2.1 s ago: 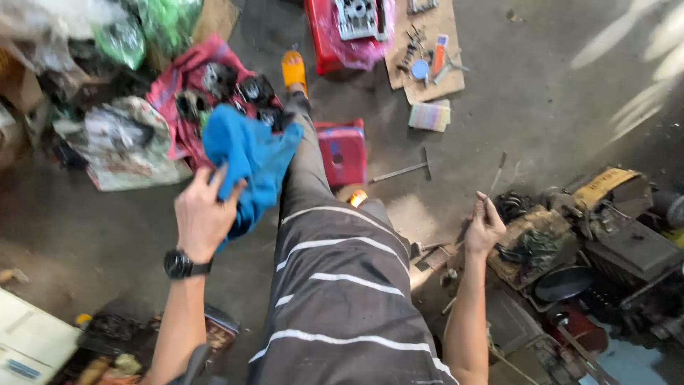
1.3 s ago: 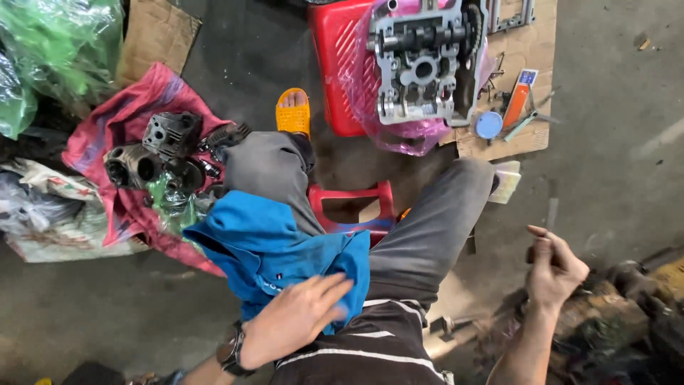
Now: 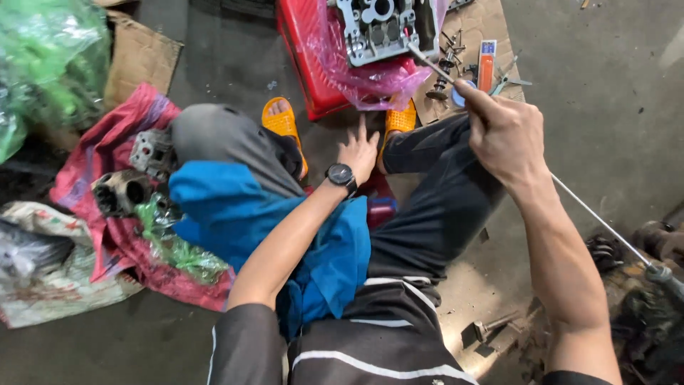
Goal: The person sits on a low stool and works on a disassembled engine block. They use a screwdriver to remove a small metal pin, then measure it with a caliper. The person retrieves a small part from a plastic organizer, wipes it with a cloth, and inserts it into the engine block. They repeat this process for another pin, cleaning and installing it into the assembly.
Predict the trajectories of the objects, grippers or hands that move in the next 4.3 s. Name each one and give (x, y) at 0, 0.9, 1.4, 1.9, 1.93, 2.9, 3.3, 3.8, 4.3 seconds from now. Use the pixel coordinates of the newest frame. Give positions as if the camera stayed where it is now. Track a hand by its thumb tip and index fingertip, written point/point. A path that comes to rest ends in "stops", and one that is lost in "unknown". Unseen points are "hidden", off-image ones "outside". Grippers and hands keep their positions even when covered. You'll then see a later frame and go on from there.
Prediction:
long screwdriver: (540, 164) (505, 114) (515, 111) (537, 164) (537, 179) (520, 246) (553, 134) (541, 102) (559, 122)
small dark metal valve cap: hidden hidden (392, 22) (483, 82) (489, 86) (337, 87) (324, 73) (327, 71) hidden
left hand: (370, 151)/(376, 134) (417, 51)/(429, 52) (422, 50)/(435, 51) (467, 96)/(473, 69) (471, 103)/(480, 76) (351, 85)/(344, 74) (330, 77)/(325, 61) (324, 83)/(321, 49) (397, 30)/(400, 1)
right hand: (474, 104)/(457, 87) (441, 65)/(425, 50) (453, 67)/(434, 46) (525, 158)/(528, 138) (520, 169)/(524, 151) (486, 216)/(483, 199) (508, 96)/(499, 71) (455, 52)/(445, 40) (494, 74)/(482, 55)

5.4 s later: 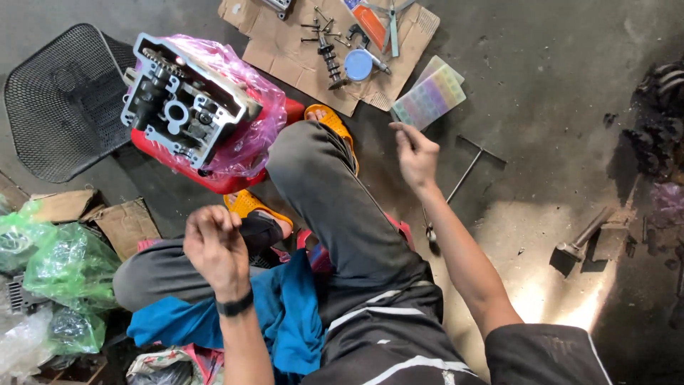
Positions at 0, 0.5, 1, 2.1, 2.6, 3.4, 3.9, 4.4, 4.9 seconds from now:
long screwdriver: (417, 176) (367, 136) hidden hidden hidden hidden hidden hidden hidden
tiny metal shim: (227, 222) (213, 224) (228, 236) (194, 318) (210, 296) (227, 255) (166, 327) hidden hidden
left hand: (200, 214)/(211, 217) (213, 228)/(211, 217) (227, 238)/(229, 237) (193, 314)/(204, 314) (185, 303)/(177, 304) (140, 335)/(130, 332) (142, 346)/(152, 326) (168, 317)/(185, 326) (169, 315)/(190, 315)
right hand: (401, 134)/(392, 126) (343, 108)/(344, 111) (354, 119)/(346, 123) (190, 320)/(184, 317) (226, 284)/(229, 285) (228, 256)/(229, 255) (163, 328)/(164, 326) (177, 325)/(169, 326) (180, 318)/(167, 320)

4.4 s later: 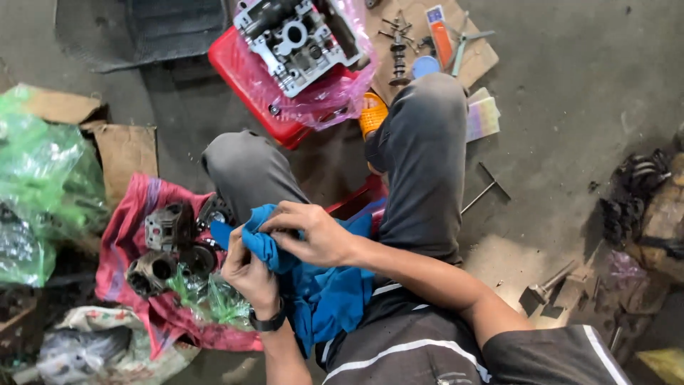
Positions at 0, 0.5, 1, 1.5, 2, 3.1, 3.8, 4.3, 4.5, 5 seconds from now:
blue cloth: (310, 273) (304, 269) (303, 271) (300, 268) (285, 267) stops
micrometer with black frame: (426, 47) (426, 47) (426, 47) (426, 47) (426, 47) (430, 63) (444, 47) (554, 141) (484, 185) (313, 167)
tiny metal shim: hidden hidden hidden hidden (367, 238) (355, 145) (350, 148) hidden hidden hidden
left hand: (253, 224)/(269, 239) (245, 226)/(266, 232) (245, 237)/(261, 251) (259, 235)/(259, 237) (359, 240)/(362, 228) (355, 143)/(353, 147) (347, 148)/(351, 146) (468, 217)/(474, 219) (445, 257)/(448, 260) (348, 223)/(352, 221)
right hand: (273, 230)/(263, 229) (269, 228)/(257, 225) (266, 228)/(251, 231) (271, 230)/(266, 228) (378, 237)/(376, 231) (435, 75)/(438, 78) (459, 61)/(454, 57) (571, 151)/(563, 130) (488, 186)/(475, 171) (307, 140)/(280, 130)

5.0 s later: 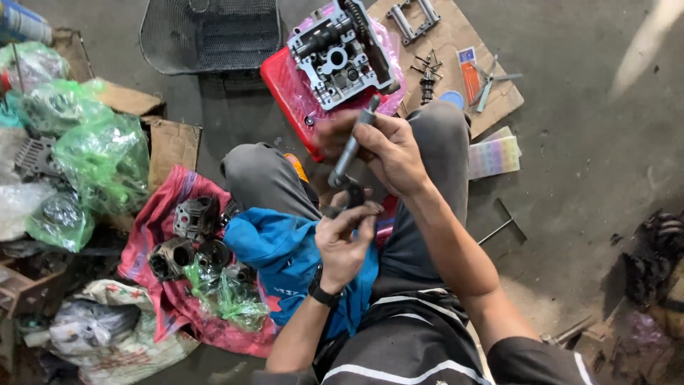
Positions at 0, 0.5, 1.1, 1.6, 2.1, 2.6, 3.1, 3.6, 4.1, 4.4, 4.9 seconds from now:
micrometer with black frame: (351, 158) (345, 160) (352, 164) (346, 140) (332, 144) (341, 150) (332, 160) (333, 157) (336, 152) (374, 144) (361, 17)
left hand: (374, 211)/(377, 210) (365, 214)/(371, 213) (377, 216)/(378, 216) (371, 198)/(371, 198) (364, 189)/(362, 186) (367, 205)/(366, 204) (369, 204)/(371, 204) (365, 201)/(364, 198) (367, 197)/(366, 195) (377, 201)/(378, 198) (311, 62)/(316, 58)
right hand: (352, 127)/(331, 119) (447, 136)/(380, 100) (469, 126)/(389, 91) (463, 86)/(385, 51) (442, 100)/(374, 78) (451, 102)/(390, 74) (401, 124)/(344, 89) (421, 132)/(363, 97) (392, 120)/(366, 106) (393, 127)/(386, 123) outside

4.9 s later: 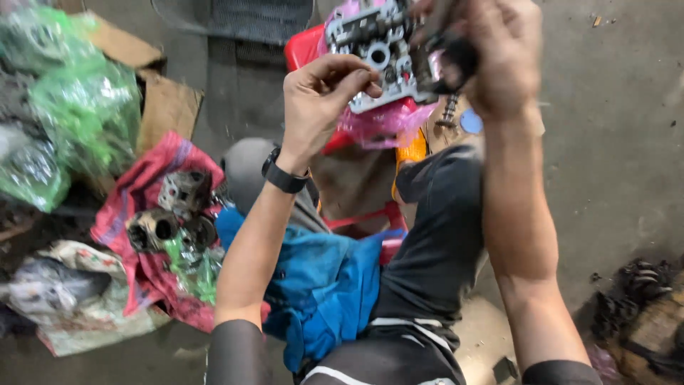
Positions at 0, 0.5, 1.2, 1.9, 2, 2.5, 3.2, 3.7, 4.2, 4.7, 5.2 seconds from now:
micrometer with black frame: (444, 37) (417, 36) (414, 49) (420, 40) (420, 40) (418, 42) (411, 52) (406, 52) stops
tiny metal shim: (374, 77) (383, 77) (390, 92) (384, 87) (385, 89) (390, 92) (394, 103) stops
left hand: (366, 73)/(373, 71) (378, 78)/(378, 69) (386, 98)/(385, 86) (377, 90)/(380, 82) (378, 92)/(381, 84) (382, 92)/(384, 85) (388, 102)/(392, 88) (388, 104)/(387, 85) stops
right hand: outside/(438, 1) outside (452, 11)/(400, 10) (431, 18)/(402, 20) (431, 18)/(403, 20) (432, 20)/(400, 23) (423, 30)/(394, 28) (415, 36)/(391, 29) (419, 30)/(395, 25) (421, 23)/(390, 33) (423, 25)/(401, 19)

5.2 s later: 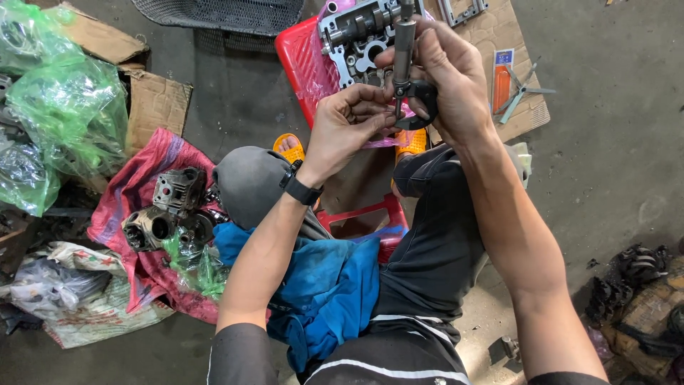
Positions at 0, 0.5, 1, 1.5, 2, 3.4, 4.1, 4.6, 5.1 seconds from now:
micrometer with black frame: (405, 66) (409, 67) (411, 68) (411, 70) (411, 71) (406, 66) (416, 64) (576, 45) (499, 50)
tiny metal shim: (394, 118) (399, 117) (402, 125) (402, 128) (402, 128) (400, 118) (403, 116) (415, 118) (411, 90)
left hand: (392, 117)/(390, 100) (395, 121)/(402, 115) (398, 128)/(403, 125) (398, 132)/(404, 129) (400, 132)/(403, 129) (400, 125)/(400, 121) (413, 122)/(416, 121) (410, 113)/(418, 111) (408, 87)/(405, 88)
right hand: (427, 38)/(402, 27) (427, 33)/(393, 50) (460, 20)/(392, 34) (459, 20)/(390, 33) (459, 20)/(390, 33) (452, 25)/(410, 22) (420, 50)/(403, 60) (580, 45)/(603, 31) (492, 62)/(507, 41)

